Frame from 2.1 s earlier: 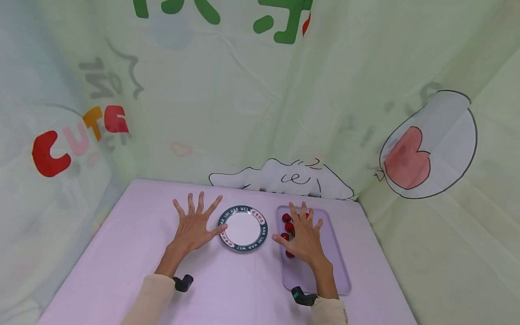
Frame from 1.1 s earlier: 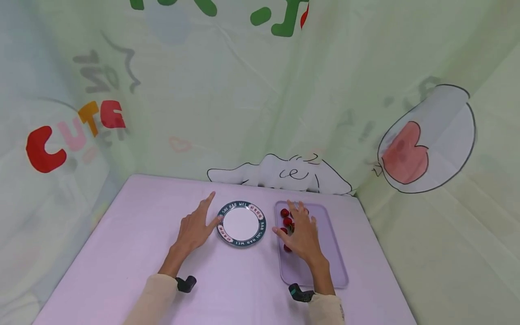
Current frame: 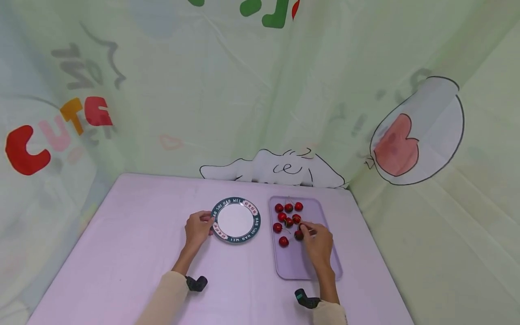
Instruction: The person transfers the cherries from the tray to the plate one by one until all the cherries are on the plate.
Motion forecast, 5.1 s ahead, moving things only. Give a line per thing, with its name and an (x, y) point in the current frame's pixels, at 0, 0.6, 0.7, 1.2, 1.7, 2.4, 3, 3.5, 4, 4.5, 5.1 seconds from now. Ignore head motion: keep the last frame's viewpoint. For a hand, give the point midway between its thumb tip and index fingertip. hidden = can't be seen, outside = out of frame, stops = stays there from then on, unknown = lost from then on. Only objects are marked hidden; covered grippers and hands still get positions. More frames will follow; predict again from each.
pair of red cherries: (293, 228) (293, 228) (294, 228) (294, 228) (295, 226) (290, 224) (274, 221) (261, 221) (254, 220) stops
right hand: (315, 224) (317, 219) (315, 218) (314, 219) (311, 216) (311, 213) (295, 213) (283, 213) (276, 210) (274, 211) (272, 211)

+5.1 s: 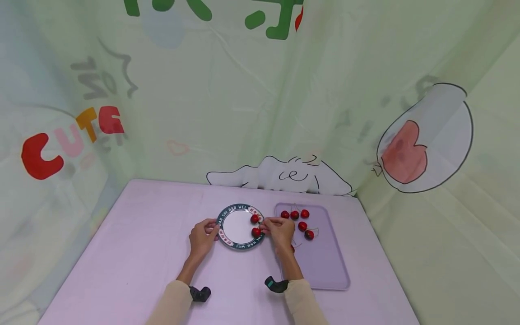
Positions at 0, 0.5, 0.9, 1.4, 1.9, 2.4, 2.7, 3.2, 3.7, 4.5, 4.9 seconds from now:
right hand: (277, 218) (275, 220) (276, 221) (275, 221) (281, 218) (301, 213) (318, 215) (331, 220) (331, 223) (330, 227) (329, 228)

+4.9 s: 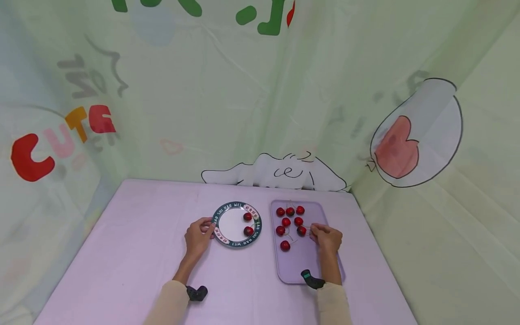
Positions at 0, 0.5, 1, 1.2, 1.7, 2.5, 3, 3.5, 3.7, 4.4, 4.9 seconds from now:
pair of red cherries: (300, 227) (299, 226) (300, 224) (301, 222) (289, 216) (265, 215) (245, 218) (240, 222) stops
right hand: (324, 225) (322, 224) (323, 223) (324, 221) (312, 215) (289, 212) (268, 215) (263, 216) (262, 217) (262, 219) (279, 207)

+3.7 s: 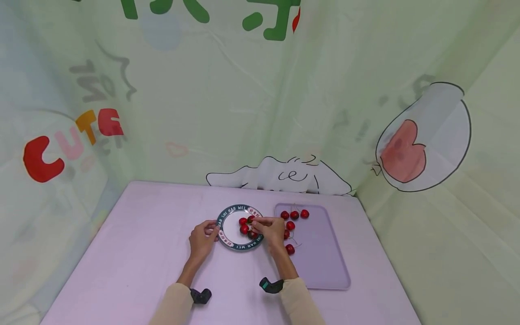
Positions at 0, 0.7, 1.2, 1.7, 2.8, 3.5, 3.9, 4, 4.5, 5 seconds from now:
pair of red cherries: (300, 215) (300, 215) (300, 215) (300, 215) (300, 215) (296, 217) (301, 216) (301, 215) (298, 211) (289, 208)
right hand: (267, 220) (266, 222) (283, 210) (302, 200) (305, 203) (310, 206) (314, 204) (314, 204) (318, 202) (311, 199)

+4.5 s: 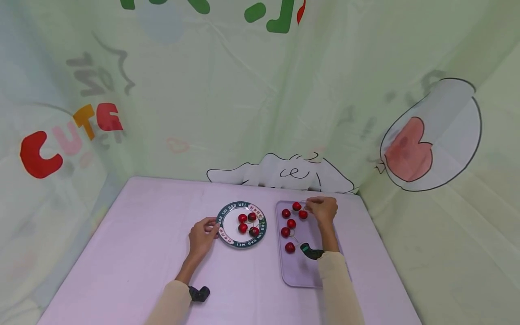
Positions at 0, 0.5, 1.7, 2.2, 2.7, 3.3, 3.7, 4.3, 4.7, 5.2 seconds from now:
pair of red cherries: (300, 210) (291, 207) (266, 213) (260, 217) (252, 223) (239, 231) stops
right hand: (320, 201) (313, 198) (290, 203) (283, 208) (272, 213) (261, 218) (259, 220) (261, 219) (276, 216) (306, 220)

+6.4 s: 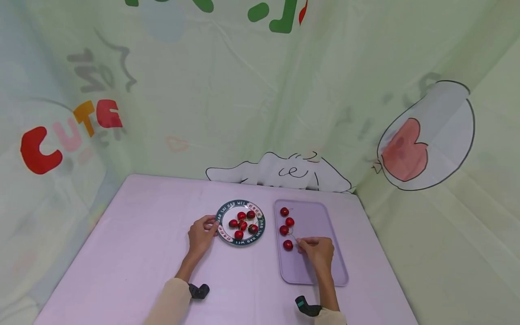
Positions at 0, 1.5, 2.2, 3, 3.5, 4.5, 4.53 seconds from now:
single red cherry: (288, 245) (249, 204) (243, 208) stops
right hand: (313, 240) (266, 208) (261, 207) (259, 208) (291, 208) (307, 235) (307, 235)

